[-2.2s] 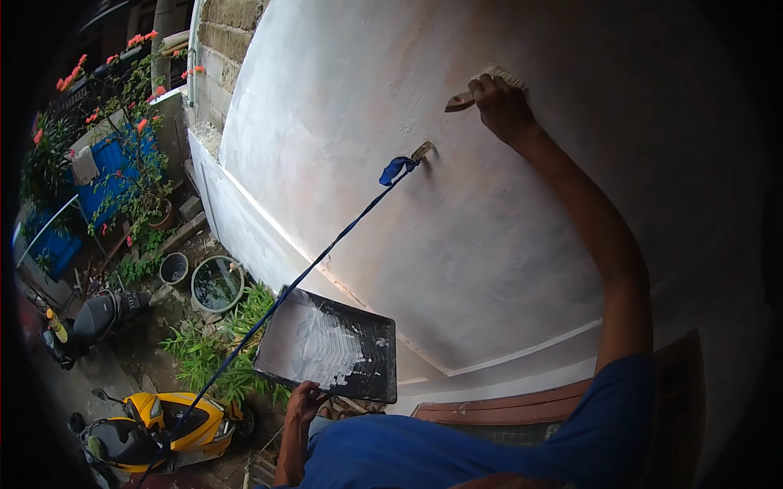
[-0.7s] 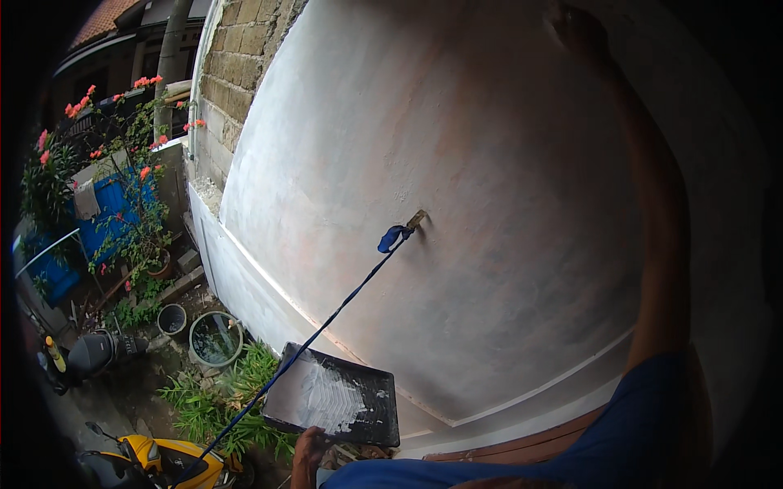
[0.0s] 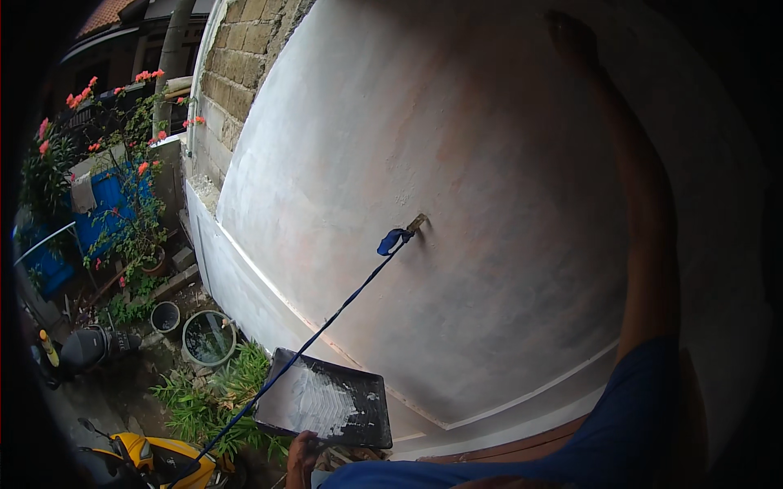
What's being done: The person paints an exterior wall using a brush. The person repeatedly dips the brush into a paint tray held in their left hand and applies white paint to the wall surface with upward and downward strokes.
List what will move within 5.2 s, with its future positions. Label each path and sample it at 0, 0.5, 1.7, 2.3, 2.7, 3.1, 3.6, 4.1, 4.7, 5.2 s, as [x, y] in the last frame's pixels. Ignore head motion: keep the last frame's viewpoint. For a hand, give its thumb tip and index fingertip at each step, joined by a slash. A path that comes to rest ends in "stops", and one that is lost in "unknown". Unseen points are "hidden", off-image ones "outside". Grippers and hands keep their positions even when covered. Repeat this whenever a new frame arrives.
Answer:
wooden-handled paintbrush: [558, 21] [560, 4] [459, 189] [410, 237] [340, 372] [295, 385] [297, 387] [342, 379] [449, 239] [418, 258]
right hand: [538, 24]/[538, 17] [553, 10]/[555, 5] [460, 188]/[458, 181] [409, 244]/[411, 233] [340, 370]/[341, 363] [292, 385]/[294, 380] [291, 388]/[294, 386] [347, 376]/[347, 371] [445, 241]/[449, 233] [421, 261]/[418, 249]

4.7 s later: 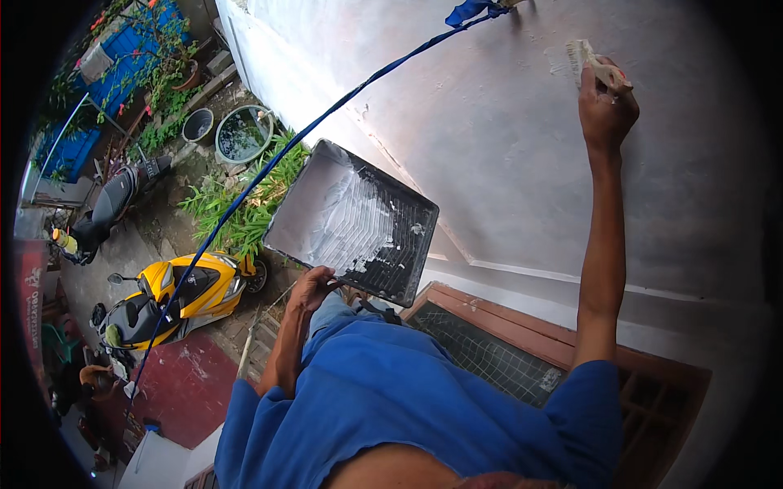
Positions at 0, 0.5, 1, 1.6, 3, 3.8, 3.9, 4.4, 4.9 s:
wooden-handled paintbrush: [595, 66] [534, 67] [500, 85] [539, 53] [547, 102] [465, 179] [467, 188] [368, 202] [323, 199]
right hand: [587, 65]/[597, 58] [537, 73]/[538, 56] [507, 81]/[504, 72] [537, 54]/[536, 47] [555, 102]/[557, 92] [466, 178]/[467, 173] [464, 185]/[468, 180] [366, 201]/[370, 194] [315, 202]/[320, 197]

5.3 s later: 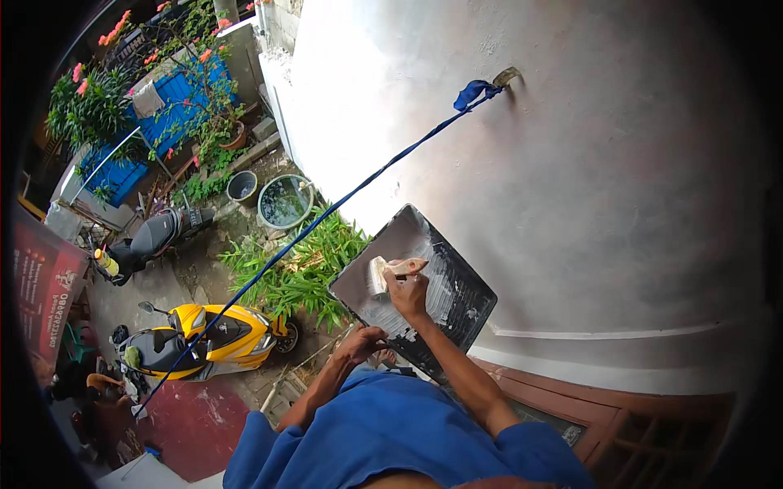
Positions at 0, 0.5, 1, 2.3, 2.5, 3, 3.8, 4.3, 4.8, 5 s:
wooden-handled paintbrush: [391, 270] [485, 230] [567, 25] outside outside outside [476, 35] outside hidden [604, 62]
black paint tray: [414, 292] [413, 293] [402, 292] [402, 290] [402, 289] [398, 289] [398, 289] [402, 287] stops
right hand: [388, 271]/[393, 267] [499, 232]/[500, 220] [565, 21]/[572, 18] outside [580, 3]/outside outside [484, 32]/[481, 31] outside unknown

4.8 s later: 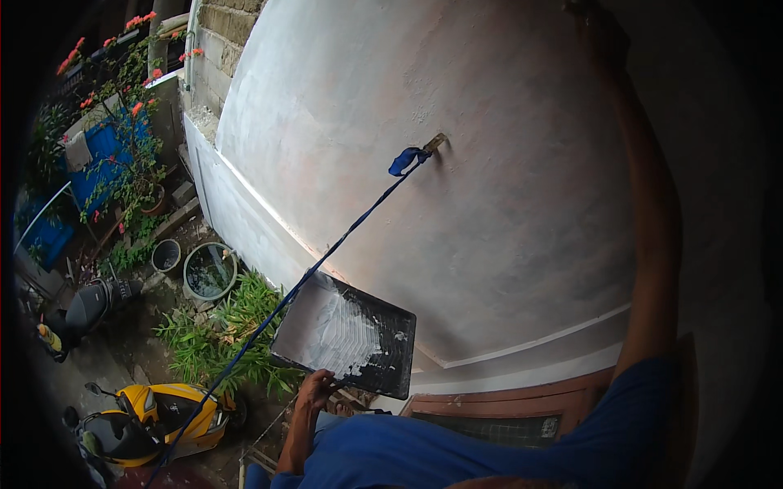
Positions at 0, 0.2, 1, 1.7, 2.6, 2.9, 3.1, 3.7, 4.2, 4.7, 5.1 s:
wooden-handled paintbrush: [582, 9] [494, 101] [409, 230] [394, 313] [311, 325] [308, 328] [308, 332] [368, 306] [365, 288] [360, 293] [364, 280]
black paint tray: [346, 335] [346, 335] [343, 335] [334, 338] [340, 334] [339, 334] [340, 333] [327, 351] [319, 366] [318, 373] [317, 376]
left hand: [331, 373]/[328, 373] [330, 373]/[328, 373] [330, 373]/[329, 374] [328, 376]/[326, 377] [332, 374]/[328, 373] [330, 375]/[333, 373] [331, 376]/[336, 373] [319, 391]/[321, 391] [311, 406]/[313, 405] [310, 412]/[313, 410] [308, 414]/[311, 411]
right hand: [587, 8]/outside [498, 109]/[487, 95] [415, 231]/[412, 226] [396, 309]/[397, 305] [307, 327]/[309, 322] [303, 332]/[305, 329] [303, 336]/[305, 329] [376, 304]/[376, 298] [366, 292]/[364, 287] [359, 298]/[358, 294] [360, 288]/[361, 284]

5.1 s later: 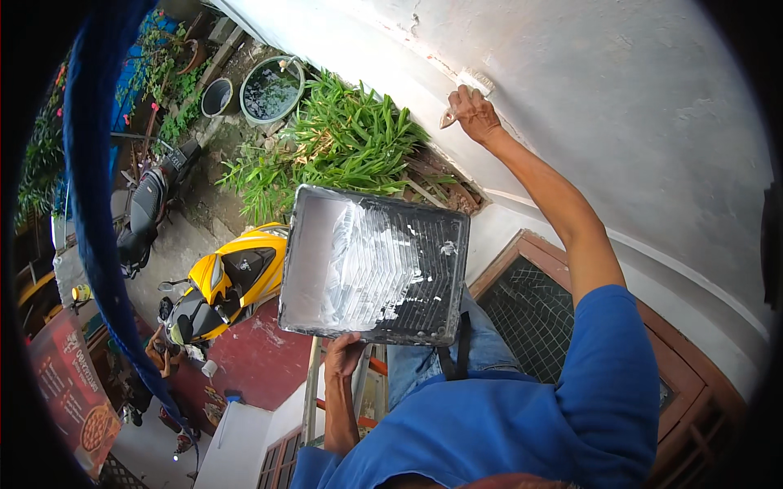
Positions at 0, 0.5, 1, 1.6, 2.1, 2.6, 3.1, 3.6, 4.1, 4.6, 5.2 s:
wooden-handled paintbrush: [467, 94] [473, 88] [493, 58] [477, 65] [486, 52] [474, 64] outside [479, 61] [556, 2] [478, 64] [484, 112]
right hand: [460, 107]/[462, 100] [464, 103]/[464, 96] [484, 74]/[485, 67] [467, 82]/[469, 76] [475, 62]/[475, 58] [457, 77]/[460, 71] outside [466, 72]/[469, 69] [539, 8]/outside [477, 65]/[478, 62] [483, 122]/[483, 116]

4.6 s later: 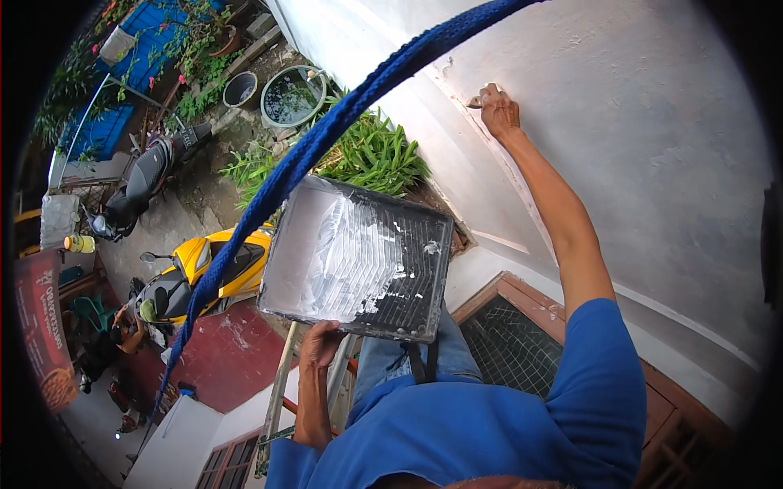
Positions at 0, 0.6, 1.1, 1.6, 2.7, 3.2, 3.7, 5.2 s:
wooden-handled paintbrush: [486, 95] [484, 141] [480, 73] [485, 114] [525, 86] [498, 40] [516, 87] [509, 335]
left hand: [334, 323]/[338, 320] [327, 327]/[336, 321] [326, 328]/[335, 322] [322, 326]/[332, 316] [331, 322]/[331, 324] [329, 321]/[329, 324] [331, 315]/[335, 313] [310, 311]/[309, 311]
right hand: [484, 96]/[485, 94] [482, 150]/[483, 145] [479, 79]/[481, 73] [484, 119]/[483, 115] [516, 98]/[517, 86] [499, 45]/[500, 37] [498, 98]/[501, 91] [520, 337]/[523, 332]

